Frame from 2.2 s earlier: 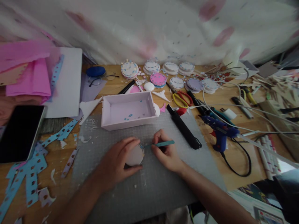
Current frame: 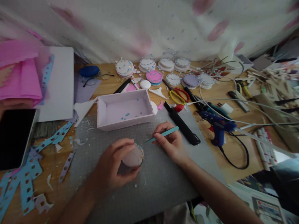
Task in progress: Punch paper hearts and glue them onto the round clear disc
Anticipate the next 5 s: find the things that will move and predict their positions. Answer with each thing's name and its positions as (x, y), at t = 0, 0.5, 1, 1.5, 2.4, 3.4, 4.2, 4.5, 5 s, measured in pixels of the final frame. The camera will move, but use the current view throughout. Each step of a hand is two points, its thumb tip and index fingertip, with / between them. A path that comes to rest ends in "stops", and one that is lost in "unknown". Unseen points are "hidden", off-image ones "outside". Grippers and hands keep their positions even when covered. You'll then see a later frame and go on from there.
teal tweezers: (164, 134) (162, 135) (158, 137) (158, 136) (157, 137) (167, 129) (165, 132) (177, 137) (150, 131)
pale pink box of paper hearts: (125, 110) (125, 110) (125, 110) (125, 110) (125, 110) (125, 110) (126, 116) (127, 118) (128, 120)
left hand: (135, 162)/(135, 146) (135, 162)/(137, 146) (136, 163)/(139, 145) (136, 163)/(139, 144) (136, 162)/(141, 143) (138, 168)/(138, 137) (119, 140)/(122, 138) (119, 140)/(122, 140) (118, 142)/(123, 139)
right hand: (155, 134)/(156, 133) (153, 135)/(155, 135) (151, 137)/(153, 137) (150, 137)/(153, 137) (149, 137)/(151, 139) (161, 127)/(161, 128) (162, 130)/(160, 131) (169, 139)/(171, 135) (148, 130)/(146, 134)

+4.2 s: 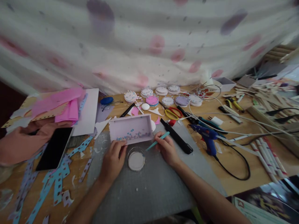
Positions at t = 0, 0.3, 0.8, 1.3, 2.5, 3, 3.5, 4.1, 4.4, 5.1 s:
teal tweezers: (158, 140) (165, 142) (147, 139) (146, 139) (164, 134) (157, 140) (152, 141) (153, 141) (153, 142) (132, 152)
tiny paper heart: hidden hidden hidden hidden (143, 131) (137, 139) (134, 145) (135, 146) (135, 146) (128, 143)
left hand: (125, 146)/(127, 145) (125, 147)/(128, 147) (124, 149)/(128, 146) (122, 151)/(128, 146) (128, 148)/(132, 141) (133, 146)/(137, 143) (131, 148)/(136, 149) (131, 150)/(136, 150) (131, 150)/(136, 149) (134, 151)/(139, 155)
right hand: (155, 138)/(155, 140) (159, 143)/(161, 141) (146, 138)/(144, 141) (145, 135)/(143, 139) (157, 135)/(160, 134) (151, 140)/(154, 140) (147, 143)/(151, 142) (147, 143)/(151, 143) (147, 144)/(151, 143) (139, 157)/(135, 162)

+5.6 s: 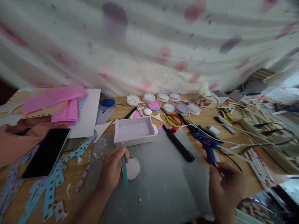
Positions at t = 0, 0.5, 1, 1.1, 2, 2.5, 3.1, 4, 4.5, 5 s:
teal tweezers: (125, 170) (129, 174) (136, 177) (136, 176) (138, 173) stops
blue hot glue gun: (207, 144) (207, 142) (181, 142) (173, 144) (165, 146) (164, 146) (164, 146) (166, 148) (165, 147) (202, 139)
tiny paper heart: (132, 148) (128, 148) (136, 151) stops
left hand: (125, 148)/(125, 162) (130, 154)/(130, 168) (138, 157)/(137, 171) (138, 157)/(138, 171) stops
right hand: (212, 165)/(218, 165) (202, 148)/(206, 149) (171, 145)/(178, 151) (166, 148)/(171, 153) (165, 152)/(167, 155) (165, 152)/(166, 154) (165, 152)/(166, 154) (165, 152)/(167, 156) (164, 151)/(167, 155) (193, 143)/(201, 141)

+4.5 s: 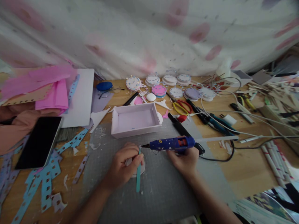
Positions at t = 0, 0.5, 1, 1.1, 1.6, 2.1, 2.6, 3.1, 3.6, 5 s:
round white disc with clear rim: (138, 167) (138, 167) (138, 167) (138, 167) (138, 167) (138, 167) (138, 167) (138, 167) (138, 167) (145, 156)
teal tweezers: (139, 171) (139, 171) (136, 176) (132, 178) (135, 178) (149, 178) (154, 189) (135, 202) (169, 197) (179, 153)
blue hot glue gun: (175, 144) (221, 132) (219, 135) (220, 136) (227, 139) stops
tiny paper heart: (140, 147) (138, 146) (126, 143) (120, 143) (122, 143) (138, 143) (142, 148) (116, 152) (153, 154) hidden
left hand: (142, 154)/(140, 169) (141, 153)/(141, 168) (130, 151)/(137, 166) (124, 150)/(132, 165) (127, 151)/(135, 165) (143, 152)/(150, 168) (148, 160)/(156, 177) (125, 162)/(136, 185) (159, 166)/(158, 186) (143, 164)/(143, 146)
right hand: (170, 144)/(173, 149) (205, 135)/(214, 132) (208, 141)/(216, 138) (210, 142)/(217, 140) (218, 145)/(223, 145) (207, 166)/(207, 172) (146, 160)/(151, 173) (151, 158)/(156, 170) (164, 189)/(160, 196) (165, 147)/(175, 146)

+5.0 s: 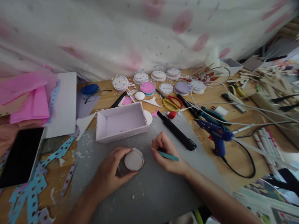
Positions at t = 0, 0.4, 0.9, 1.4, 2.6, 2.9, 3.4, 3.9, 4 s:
teal tweezers: (166, 155) (163, 157) (161, 159) (161, 160) (160, 160) (160, 163) (160, 165) (162, 155) (162, 153)
left hand: (133, 168)/(131, 151) (131, 169)/(133, 153) (132, 169)/(135, 156) (132, 170)/(134, 159) (131, 168)/(135, 152) (132, 167)/(135, 153) (132, 168)/(136, 153) (132, 170)/(131, 153) (131, 170)/(130, 153)
right hand: (152, 150)/(161, 148) (150, 154)/(159, 150) (152, 158)/(157, 152) (153, 160)/(156, 153) (152, 159)/(156, 153) (152, 162)/(155, 155) (151, 163)/(154, 157) (149, 155)/(157, 149) (149, 153)/(158, 147)

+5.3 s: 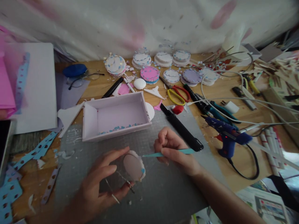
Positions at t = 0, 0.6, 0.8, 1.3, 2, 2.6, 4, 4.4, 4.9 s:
round white disc with clear rim: (133, 167) (133, 173) (133, 173) (133, 171) (131, 165) (130, 164) (131, 166) (130, 165) (134, 166)
teal tweezers: (169, 153) (166, 159) (167, 159) (168, 162) (165, 176) (164, 176) (169, 170) (168, 166) (176, 157)
left hand: (122, 179)/(120, 164) (126, 187)/(123, 168) (126, 188)/(123, 168) (125, 183)/(127, 165) (126, 179)/(125, 155) (125, 177)/(122, 152) (126, 177)/(125, 159) (125, 177)/(123, 158) (130, 186)/(123, 149)
right hand: (162, 151)/(164, 145) (156, 161)/(164, 152) (157, 160)/(166, 152) (154, 164)/(165, 158) (152, 169)/(158, 180) (153, 171)/(158, 181) (155, 167)/(167, 168) (154, 162)/(163, 161) (161, 152)/(169, 147)

